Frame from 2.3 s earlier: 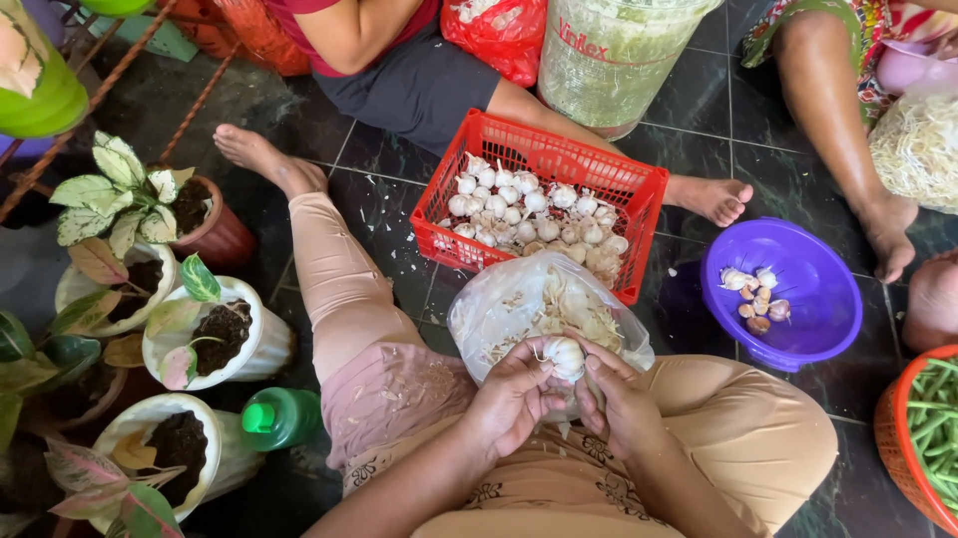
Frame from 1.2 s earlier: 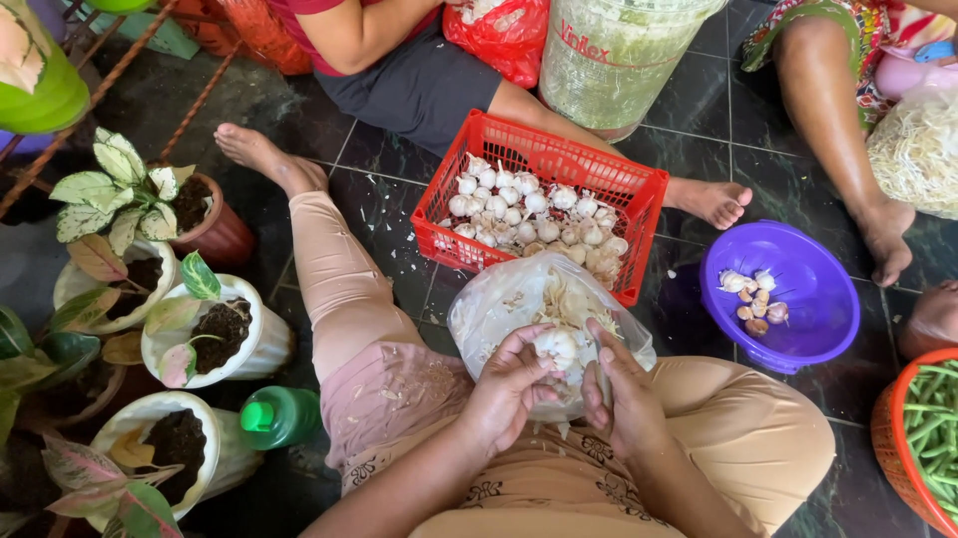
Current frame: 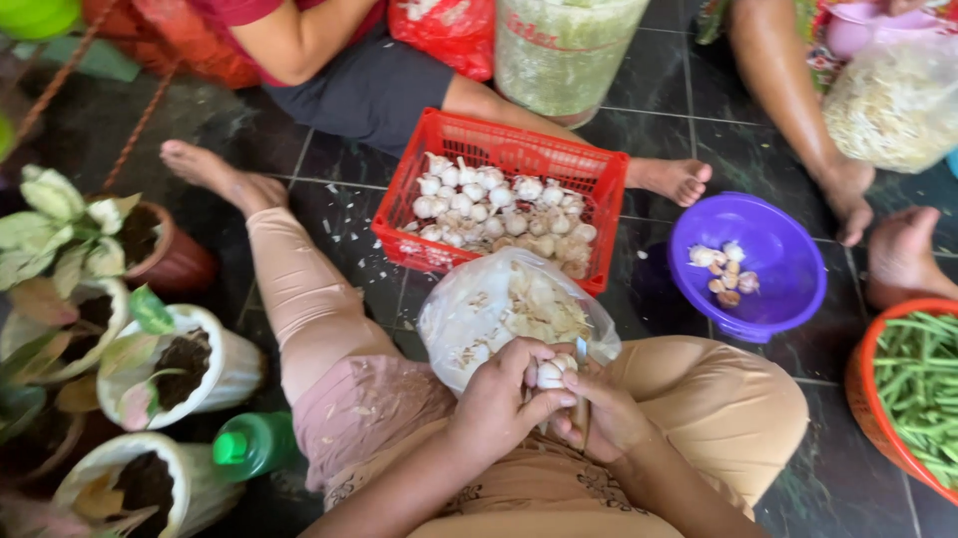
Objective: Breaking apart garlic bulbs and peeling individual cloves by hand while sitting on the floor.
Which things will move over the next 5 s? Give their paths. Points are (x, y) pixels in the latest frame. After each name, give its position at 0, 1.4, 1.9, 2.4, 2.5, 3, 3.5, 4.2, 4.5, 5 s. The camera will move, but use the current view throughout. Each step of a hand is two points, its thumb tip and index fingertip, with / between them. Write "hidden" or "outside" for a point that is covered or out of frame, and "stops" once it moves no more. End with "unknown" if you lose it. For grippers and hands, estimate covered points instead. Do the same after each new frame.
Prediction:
round white garlic bulb: hidden hidden hidden hidden hidden (424, 207) (466, 324) (498, 359) (510, 370) (517, 375)
small wooden-handled knife: (581, 392) hidden (747, 345) (668, 348) (665, 342) (668, 346) (581, 389) hidden hidden hidden
left hand: (563, 398)/(546, 356) (380, 279)/(378, 267) (423, 222)/(422, 217) (430, 241)/(423, 232) (430, 240)/(427, 236) (429, 205)/(423, 200) (473, 331)/(478, 315) (502, 382)/(505, 329) (514, 394)/(511, 349) (516, 401)/(512, 357)

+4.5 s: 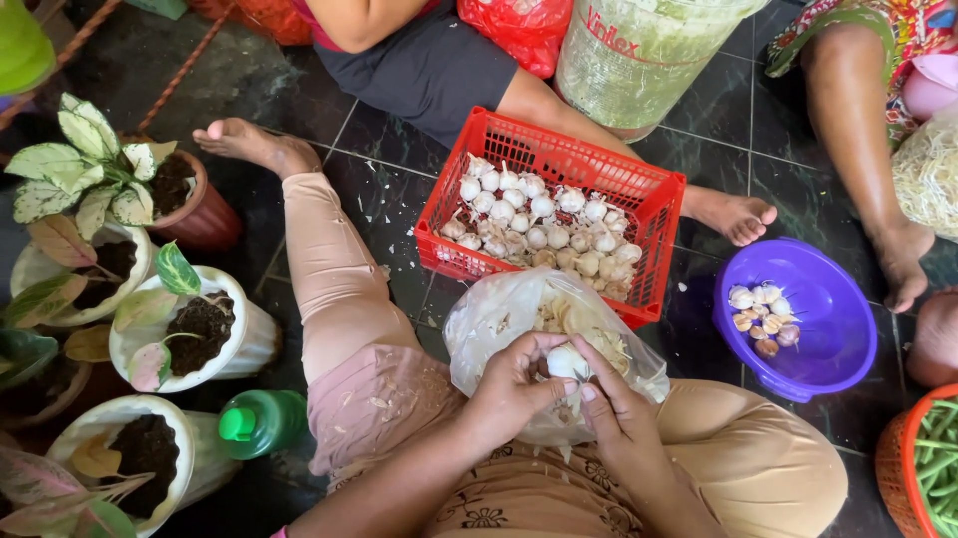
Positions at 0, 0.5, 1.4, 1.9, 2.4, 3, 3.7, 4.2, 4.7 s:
round white garlic bulb: (566, 362) (570, 368) (569, 361) (559, 370) (563, 372) (563, 383) (569, 380) (564, 377) (563, 387)
left hand: (567, 388)/(571, 341) (571, 395)/(574, 349) (566, 385)/(573, 340) (567, 384)/(568, 347) (562, 395)/(581, 360) (562, 404)/(576, 377) (562, 401)/(585, 369) (560, 408)/(575, 382) (551, 412)/(573, 389)
right hand: (587, 395)/(580, 342) (607, 366)/(590, 349) (595, 394)/(584, 344) (593, 399)/(576, 353) (597, 397)/(579, 353) (585, 404)/(570, 363) (616, 378)/(602, 352) (596, 413)/(575, 356) (608, 389)/(584, 358)

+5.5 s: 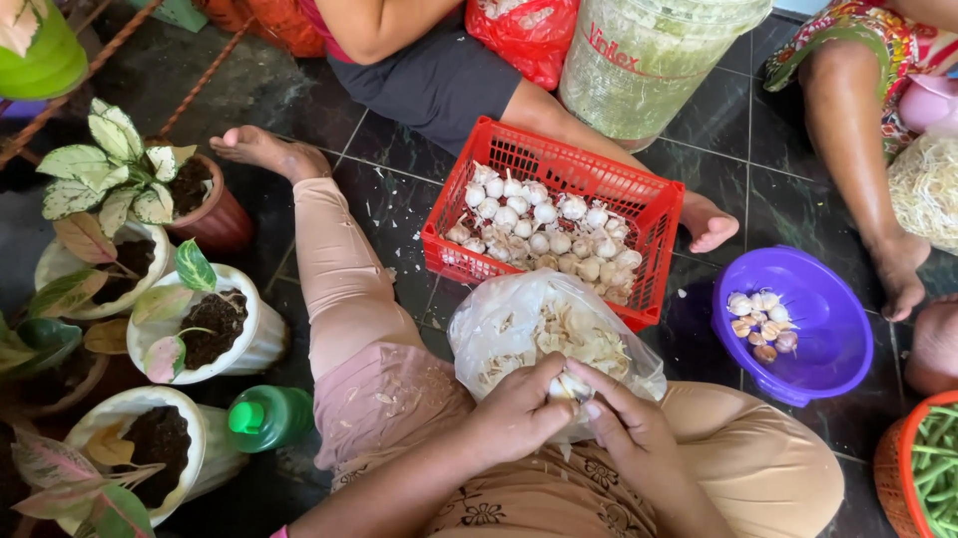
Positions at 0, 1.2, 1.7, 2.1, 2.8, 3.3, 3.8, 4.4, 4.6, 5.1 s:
round white garlic bulb: (569, 386) (570, 367) (572, 371) (580, 384) (570, 371) (578, 365) (570, 372) (580, 377) (573, 371) (585, 387)
left hand: (563, 406)/(569, 388) (568, 397)/(566, 363) (568, 395)/(568, 360) (568, 402)/(574, 370) (578, 389)/(569, 355) (571, 384)/(571, 348) (577, 395)/(559, 357) (576, 403)/(571, 363) (571, 394)/(568, 355) (568, 397)/(587, 364)
right hand: (593, 408)/(574, 365) (594, 398)/(585, 351) (618, 394)/(621, 334) (615, 379)/(595, 346) (593, 396)/(580, 359) (616, 391)/(603, 339) (594, 399)/(585, 357) (623, 375)/(607, 349) (621, 393)/(603, 341) (618, 380)/(595, 350)

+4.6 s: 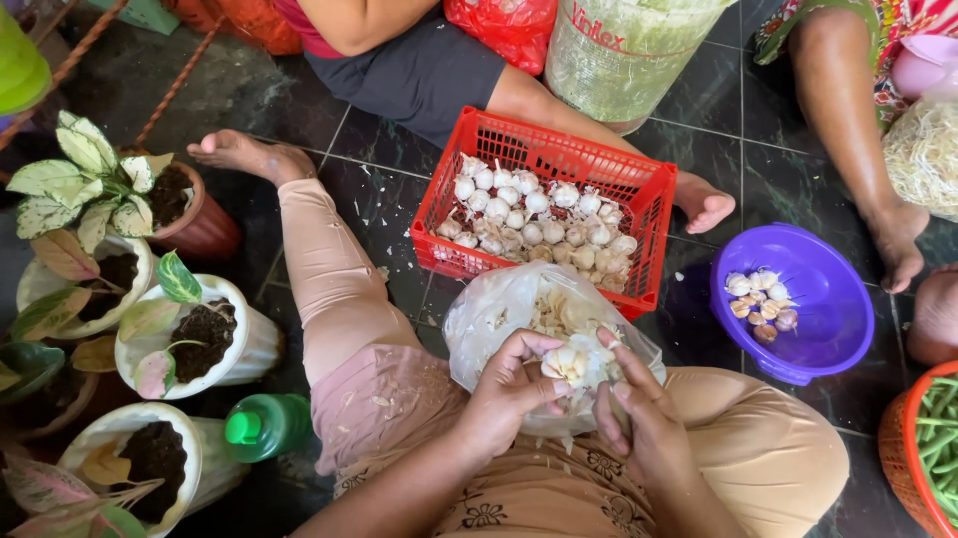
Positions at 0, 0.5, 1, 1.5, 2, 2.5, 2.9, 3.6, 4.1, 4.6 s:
round white garlic bulb: (566, 365) (579, 380) (571, 379) (566, 369) (566, 365) (566, 363) (559, 353) (558, 381) (584, 387) (579, 397)
left hand: (564, 388)/(560, 349) (561, 391)/(580, 357) (563, 399)/(566, 345) (554, 389)/(562, 340) (566, 389)/(571, 334) (570, 391)/(558, 341) (561, 377)/(557, 327) (577, 408)/(579, 363) (581, 409)/(596, 367) (565, 371)/(578, 365)
right hand: (615, 384)/(595, 333) (612, 372)/(588, 342) (595, 393)/(575, 347) (604, 390)/(582, 343) (601, 387)/(587, 335) (597, 382)/(578, 341) (608, 369)/(593, 327) (577, 389)/(559, 376) (600, 381)/(582, 370) (593, 379)/(578, 373)

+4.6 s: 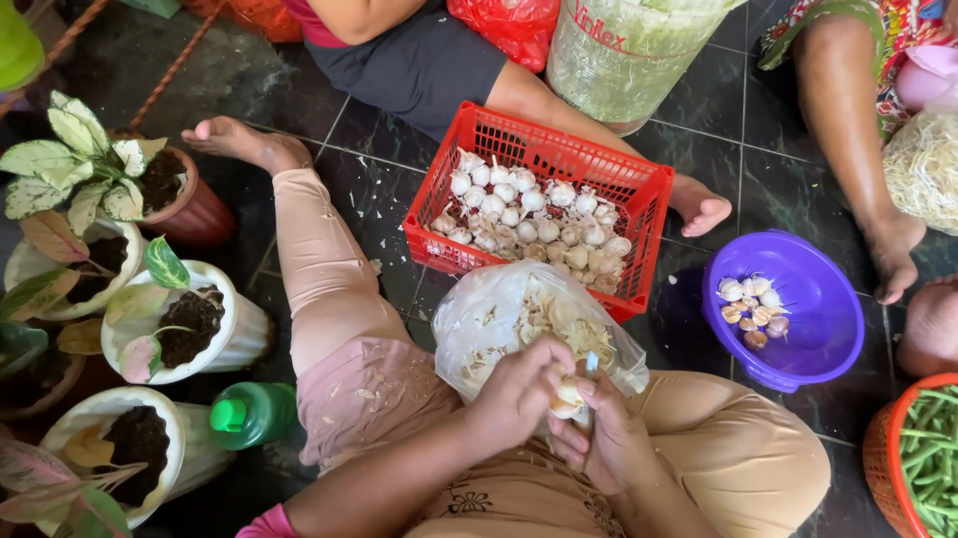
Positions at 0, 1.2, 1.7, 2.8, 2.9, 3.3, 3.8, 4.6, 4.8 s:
round white garlic bulb: (567, 399) (744, 305) hidden hidden hidden hidden hidden hidden hidden
long-stemmed garlic bulb: hidden hidden hidden (532, 177) (516, 177) (463, 300) (474, 358) (435, 343) (420, 331)
small wooden-handled knife: (588, 392) hidden (755, 335) (781, 342) (790, 343) (584, 391) (632, 387) (691, 415) (713, 425)
clear plastic bag of garlic peels: (534, 339) (534, 339) (534, 339) (534, 339) (534, 339) (534, 339) (534, 339) (534, 380) (523, 384)
left hand: (555, 373)/(568, 368) (428, 272)/(432, 252) (470, 199)/(479, 195) (520, 185)/(525, 165) (522, 191)/(524, 166) (476, 308)/(476, 291) (494, 360)/(489, 339) (433, 322)/(435, 324) (446, 331)/(434, 311)
right hand: (583, 382)/(568, 375) (766, 299)/(756, 297) (778, 318)/(772, 310) (788, 319)/(789, 303) (803, 319)/(805, 295) (576, 390)/(563, 356) (622, 371)/(612, 342) (676, 380)/(660, 360) (720, 408)/(699, 361)

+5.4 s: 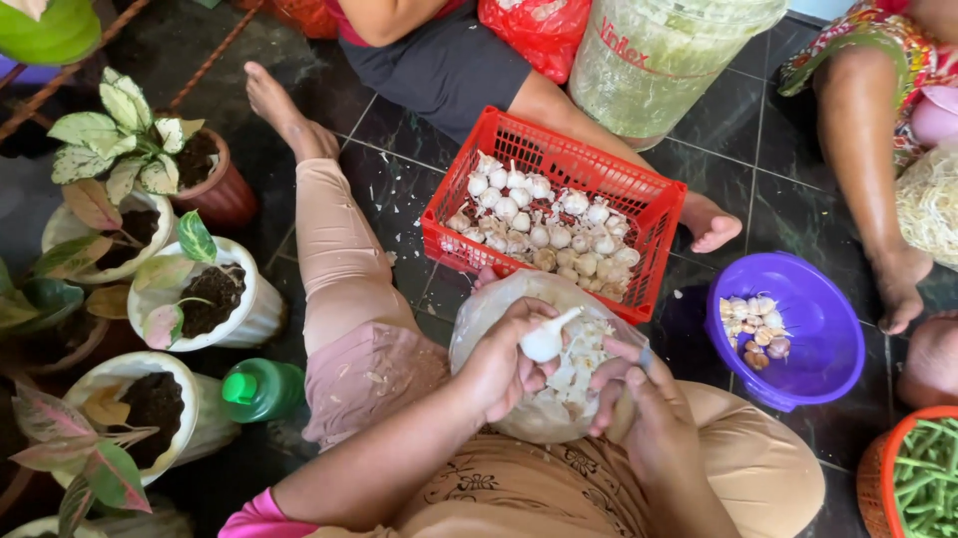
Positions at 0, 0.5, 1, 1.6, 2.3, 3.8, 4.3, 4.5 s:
long-stemmed garlic bulb: (543, 341) (554, 382) (549, 386) (545, 384) (566, 394) (563, 375) (558, 395) (561, 398)
small wooden-handled knife: (630, 392) (619, 428) (620, 437) (616, 436) (600, 432) (587, 378) (599, 398) (600, 402)
left hand: (534, 324)/(549, 311) (570, 384)/(570, 367) (574, 399)/(571, 382) (569, 402)/(566, 387) (572, 421)/(580, 385) (541, 378)/(536, 387) (540, 384)/(534, 397) (547, 391)/(537, 403)
right hand: (634, 374)/(608, 343) (633, 400)/(585, 357) (631, 420)/(585, 382) (626, 427)/(597, 391) (610, 434)/(589, 379) (587, 388)/(575, 355) (570, 400)/(560, 376) (578, 406)/(564, 383)

